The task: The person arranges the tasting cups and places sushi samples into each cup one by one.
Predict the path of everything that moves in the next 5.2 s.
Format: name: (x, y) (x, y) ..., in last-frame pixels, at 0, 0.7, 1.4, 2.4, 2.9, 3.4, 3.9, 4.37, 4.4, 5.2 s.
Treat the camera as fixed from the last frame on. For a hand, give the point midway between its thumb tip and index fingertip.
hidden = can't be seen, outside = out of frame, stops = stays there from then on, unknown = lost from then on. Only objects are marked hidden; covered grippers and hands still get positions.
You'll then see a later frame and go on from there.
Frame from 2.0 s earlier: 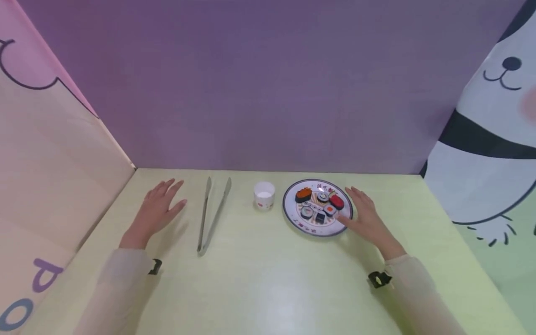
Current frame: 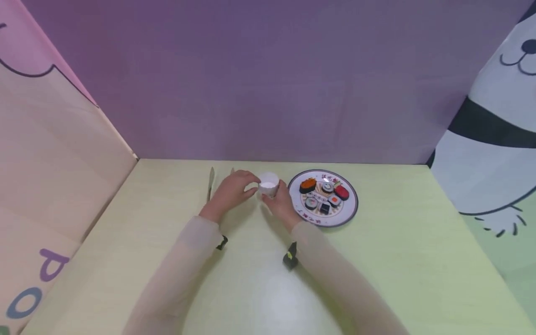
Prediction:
white paper tasting cup: (268, 182) (271, 181) (270, 180) (247, 169) (249, 182) (251, 184) hidden hidden hidden hidden
left hand: (260, 185) (270, 189) (268, 182) (248, 174) (251, 185) (252, 190) (260, 182) (271, 190) stops

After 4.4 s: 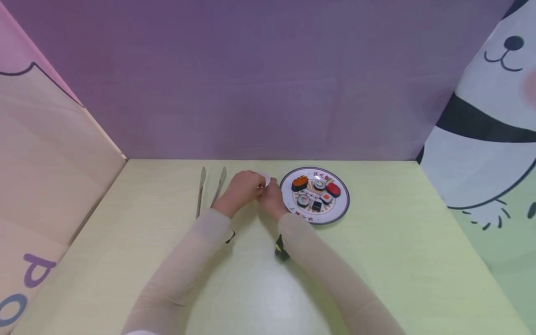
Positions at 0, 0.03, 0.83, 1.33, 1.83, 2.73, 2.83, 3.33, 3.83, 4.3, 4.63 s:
white paper tasting cup: (264, 181) (264, 181) (264, 178) (263, 176) (254, 169) (238, 184) (239, 186) (239, 196) (239, 200) (239, 199) hidden
left hand: (262, 189) (262, 189) (261, 187) (262, 180) (257, 175) (240, 187) (240, 191) (241, 201) (241, 205) (244, 203) (251, 195)

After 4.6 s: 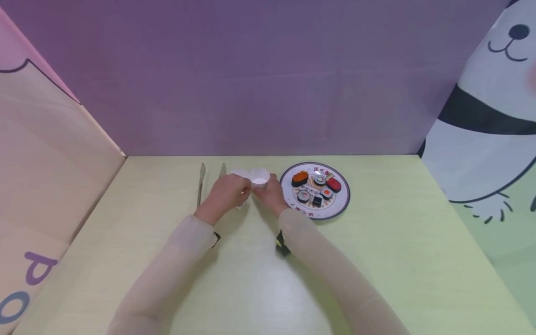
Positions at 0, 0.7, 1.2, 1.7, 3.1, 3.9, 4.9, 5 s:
white paper tasting cup: (260, 178) (264, 177) (263, 175) (263, 174) (249, 193) (254, 212) stops
left hand: (250, 192) (260, 185) (261, 185) (260, 184) (247, 202) (252, 223) (255, 189) (256, 188)

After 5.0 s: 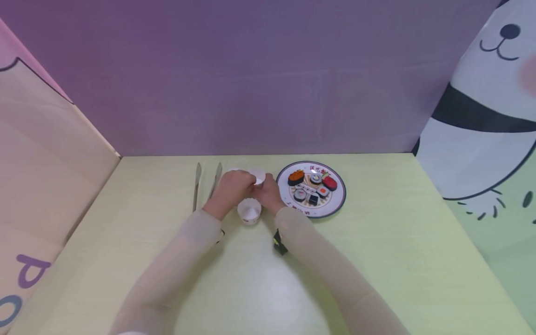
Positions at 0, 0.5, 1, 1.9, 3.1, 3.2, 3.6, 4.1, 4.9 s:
white paper tasting cup: (257, 177) (258, 177) (258, 175) (250, 173) (226, 207) (227, 211) stops
left hand: (252, 188) (251, 187) (252, 185) (244, 181) (224, 215) (225, 218) (227, 222) (233, 205) (252, 187)

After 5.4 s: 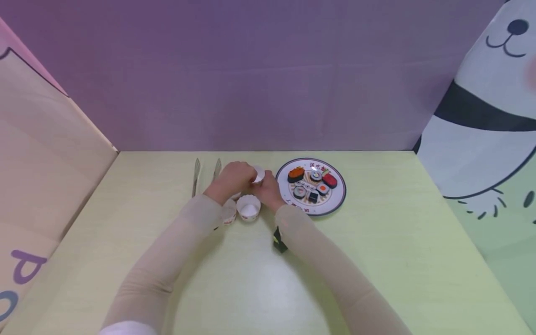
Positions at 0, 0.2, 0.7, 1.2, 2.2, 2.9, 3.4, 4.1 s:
white paper tasting cup: (257, 174) (258, 174) (257, 172) (254, 170) (246, 193) (248, 226) (247, 223) (248, 220)
left hand: (251, 184) (253, 185) (252, 185) (247, 176) (238, 202) (245, 232) (244, 230) (246, 225)

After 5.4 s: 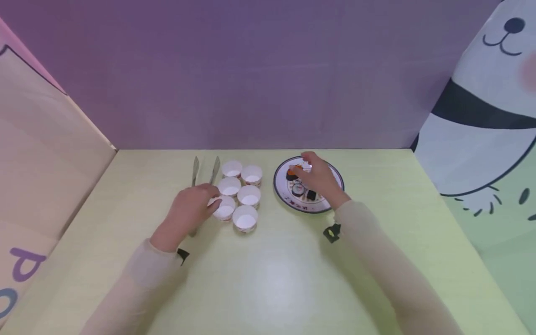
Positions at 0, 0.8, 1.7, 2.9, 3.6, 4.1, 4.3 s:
metal tongs: (203, 182) (203, 182) (203, 182) (203, 182) (209, 190) stops
left hand: (220, 200) (200, 195) (197, 197) (197, 203) (202, 202) (200, 208) (196, 207)
right hand: (298, 161) (344, 176) (345, 184) stops

